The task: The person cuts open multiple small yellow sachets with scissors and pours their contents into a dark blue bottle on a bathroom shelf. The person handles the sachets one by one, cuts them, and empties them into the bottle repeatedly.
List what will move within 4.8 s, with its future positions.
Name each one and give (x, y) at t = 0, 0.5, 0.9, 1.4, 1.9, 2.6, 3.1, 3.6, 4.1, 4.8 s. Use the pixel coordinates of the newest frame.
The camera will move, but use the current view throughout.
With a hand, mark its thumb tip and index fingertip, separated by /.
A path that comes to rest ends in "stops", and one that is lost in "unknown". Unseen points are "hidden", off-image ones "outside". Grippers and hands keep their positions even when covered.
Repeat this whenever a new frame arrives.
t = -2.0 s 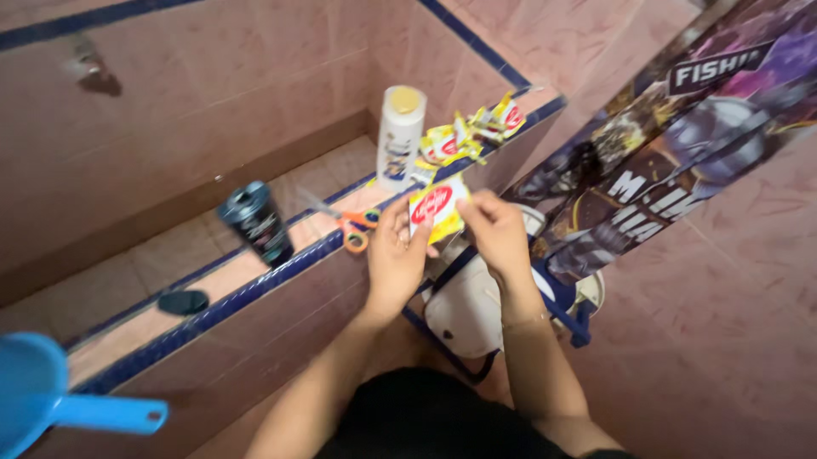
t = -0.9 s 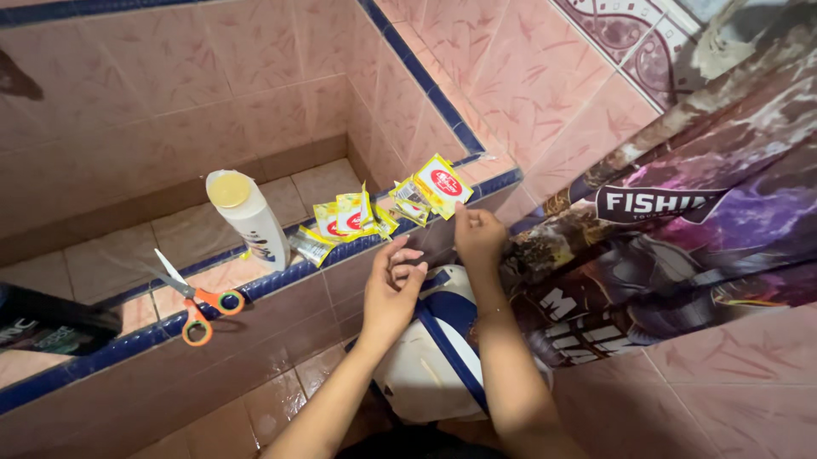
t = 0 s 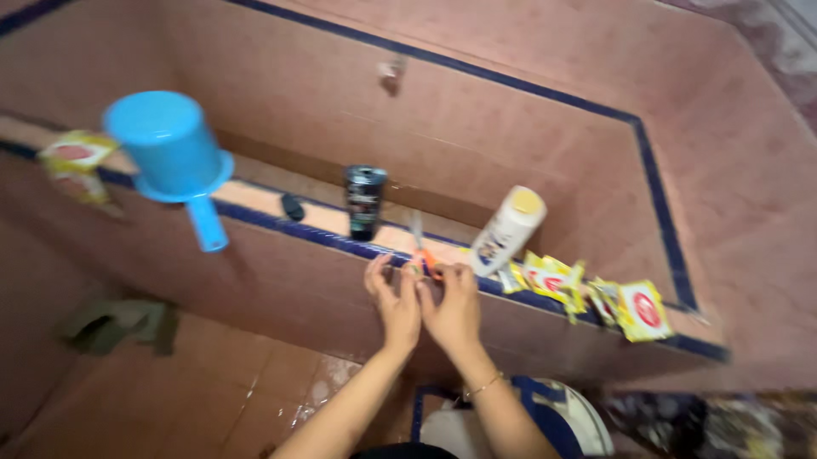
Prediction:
orange-handled scissors: (425, 256) (385, 272) (266, 300) (67, 236) (87, 217) (131, 213) (96, 190) (78, 187) (74, 183) (68, 183)
yellow Lifebuoy sachet: hidden hidden hidden hidden hidden (100, 209) (76, 202) (63, 204) (70, 202) (86, 214)
strip of yellow sachets: (77, 159) (77, 159) (77, 159) (77, 159) (77, 159) (117, 158) (99, 151) (92, 151) (100, 151) (120, 152)
left hand: (407, 273)/(387, 260) (394, 281)/(403, 278) (285, 313)/(294, 313) (100, 261)/(112, 248) (23, 200)/(47, 189) (93, 201)/(107, 192) (75, 188)/(90, 188) (68, 188)/(81, 187) (66, 183)/(78, 186) (88, 197)/(102, 197)
right hand: (422, 287)/(437, 272) (368, 303)/(389, 291) (246, 341)/(263, 322) (56, 260)/(69, 225) (110, 231)/(105, 221) (114, 232)/(141, 229) (83, 207)/(121, 210) (62, 204)/(94, 201) (59, 199)/(94, 199) (54, 197)/(88, 190)

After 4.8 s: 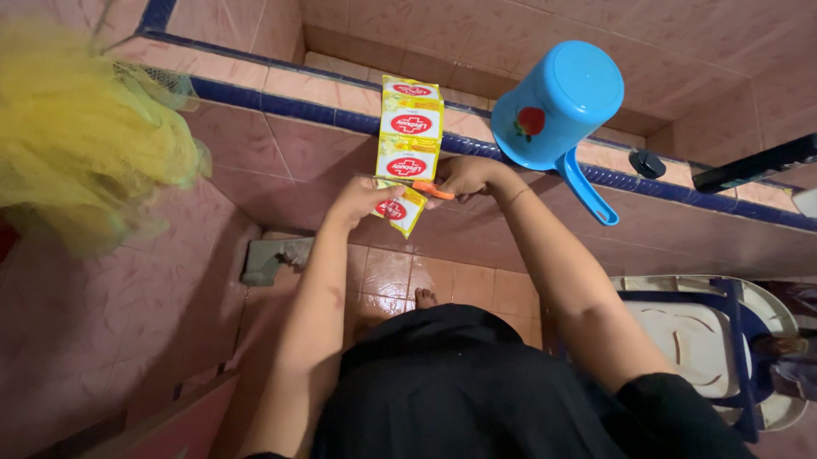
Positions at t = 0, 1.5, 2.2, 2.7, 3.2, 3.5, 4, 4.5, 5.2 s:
orange-handled scissors: (416, 185) (384, 231) (513, 404) (768, 429) (806, 350) (811, 299) outside (804, 225) (786, 195)
yellow Lifebuoy sachet: (397, 209) (376, 191) (482, 271) (681, 385) (794, 319) outside outside outside outside
strip of yellow sachets: (410, 130) (386, 96) stops
left hand: (400, 191)/(403, 187) (356, 177)/(393, 184) (467, 264)/(476, 261) (694, 374)/(685, 364) (811, 307)/(802, 303) outside outside outside outside/(813, 188)
right hand: (428, 207)/(422, 188) (375, 280)/(337, 272) outside/(503, 453) outside (810, 386)/outside outside outside outside (815, 217)/outside

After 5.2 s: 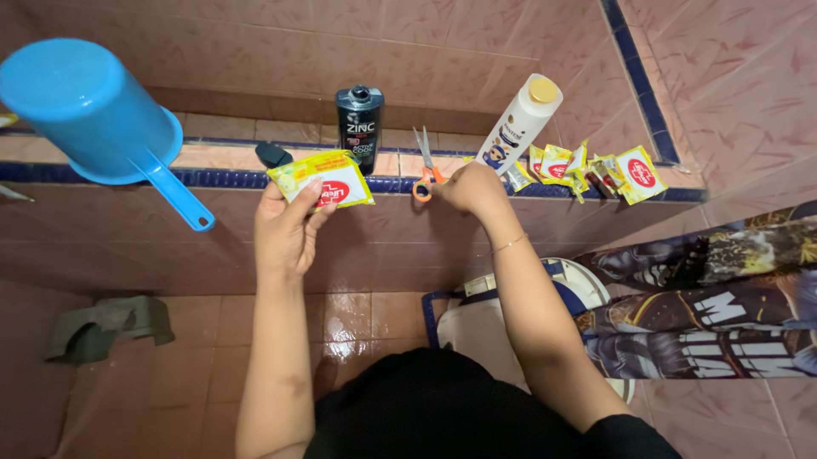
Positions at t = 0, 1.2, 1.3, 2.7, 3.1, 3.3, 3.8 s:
orange-handled scissors: (430, 171) (407, 156) stops
yellow Lifebuoy sachet: (324, 182) (344, 20) (350, 23) (355, 36) (354, 37) stops
left hand: (315, 185)/(308, 169) (322, 23)/(328, 26) (328, 25)/(334, 27) (338, 32)/(337, 27) (340, 28)/(337, 22) (340, 29)/(338, 23) (345, 43)/(339, 30)
right hand: (430, 190)/(454, 198) (338, 37)/(346, 33) (344, 39)/(351, 35) (342, 52)/(349, 36) (346, 56)/(351, 39) (349, 59)/(353, 40) (357, 64)/(359, 46)

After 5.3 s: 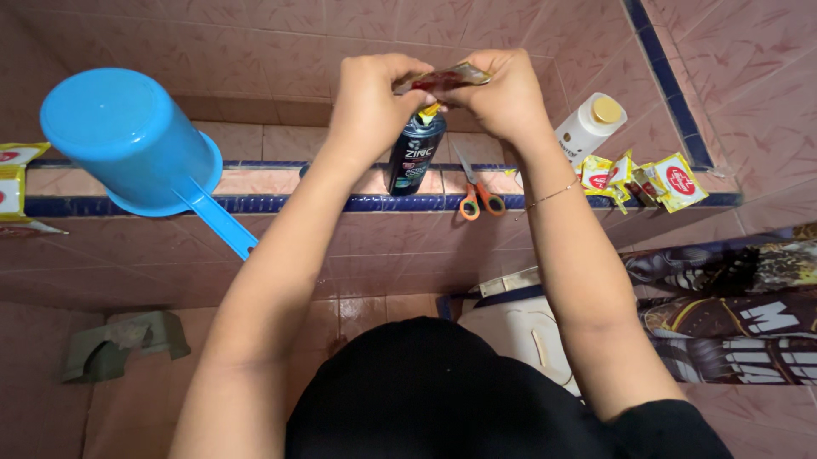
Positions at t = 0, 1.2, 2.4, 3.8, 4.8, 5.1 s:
yellow Lifebuoy sachet: (440, 83) (441, 83) (447, 84) (430, 80) (464, 63) (455, 71)
left hand: (428, 93)/(433, 69) (420, 89)/(428, 72) (409, 82)/(428, 74) (434, 141)/(365, 39) (447, 93)/(430, 73) (446, 100)/(431, 82)
right hand: (439, 93)/(440, 82) (450, 94)/(447, 83) (438, 108)/(449, 89) (432, 109)/(430, 94) (452, 81)/(455, 83) (460, 86)/(473, 84)

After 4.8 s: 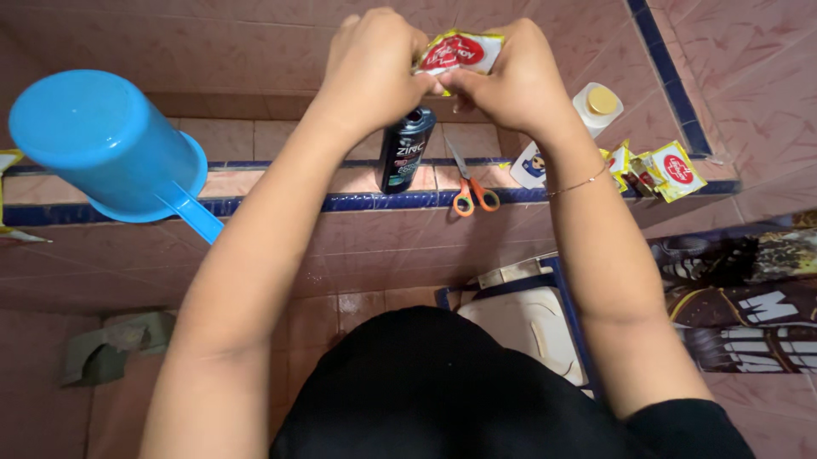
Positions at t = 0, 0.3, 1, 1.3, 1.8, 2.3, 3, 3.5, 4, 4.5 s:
yellow Lifebuoy sachet: (456, 56) (447, 64) (439, 70) (435, 82) (435, 81) (434, 70) (432, 72) (433, 71) (428, 67) (421, 68)
left hand: (439, 88)/(421, 67) (439, 95)/(422, 76) (434, 93)/(421, 81) (424, 78)/(421, 75) (411, 80)/(401, 77) (413, 81)/(394, 81) (434, 90)/(422, 81) (420, 91)/(412, 61) (428, 100)/(417, 39) (423, 102)/(408, 46)
right hand: (444, 75)/(447, 77) (452, 80)/(465, 78) (447, 85)/(465, 81) (459, 85)/(443, 78) (459, 70)/(444, 69) (466, 68)/(443, 54) (455, 72)/(434, 63) (457, 67)/(436, 58) (456, 67)/(433, 52) (452, 67)/(440, 53)

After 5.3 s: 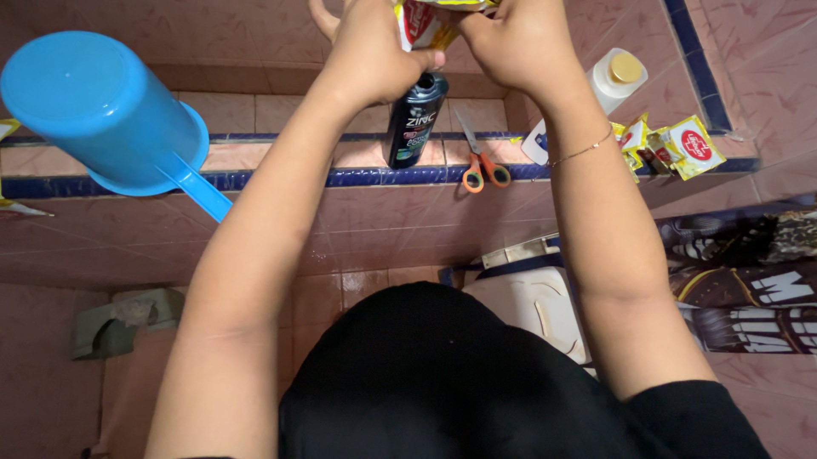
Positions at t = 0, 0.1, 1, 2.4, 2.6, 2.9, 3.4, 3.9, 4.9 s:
orange-handled scissors: (477, 156) (477, 156) (477, 156) (477, 156) (477, 156) (477, 156) (489, 154) (510, 181) (532, 224)
yellow Lifebuoy sachet: (428, 20) (426, 20) (437, 34) (490, 126) (493, 129) (477, 163) (448, 200) (456, 206) (496, 214)
left hand: (441, 59)/(418, 2) (439, 59)/(413, 2) (427, 107)/(419, 80) (431, 132)/(383, 48) (437, 130)/(377, 44) (472, 193)/(439, 159) (454, 207)/(446, 193) (461, 206)/(457, 194) (509, 213)/(500, 199)
right hand: (471, 14)/(471, 12) (468, 13)/(472, 14) (467, 28)/(458, 9) (488, 145)/(485, 147) (496, 142)/(486, 146) (501, 164)/(480, 161) (483, 172)/(507, 164) (509, 217)/(516, 201) (526, 257)/(529, 244)

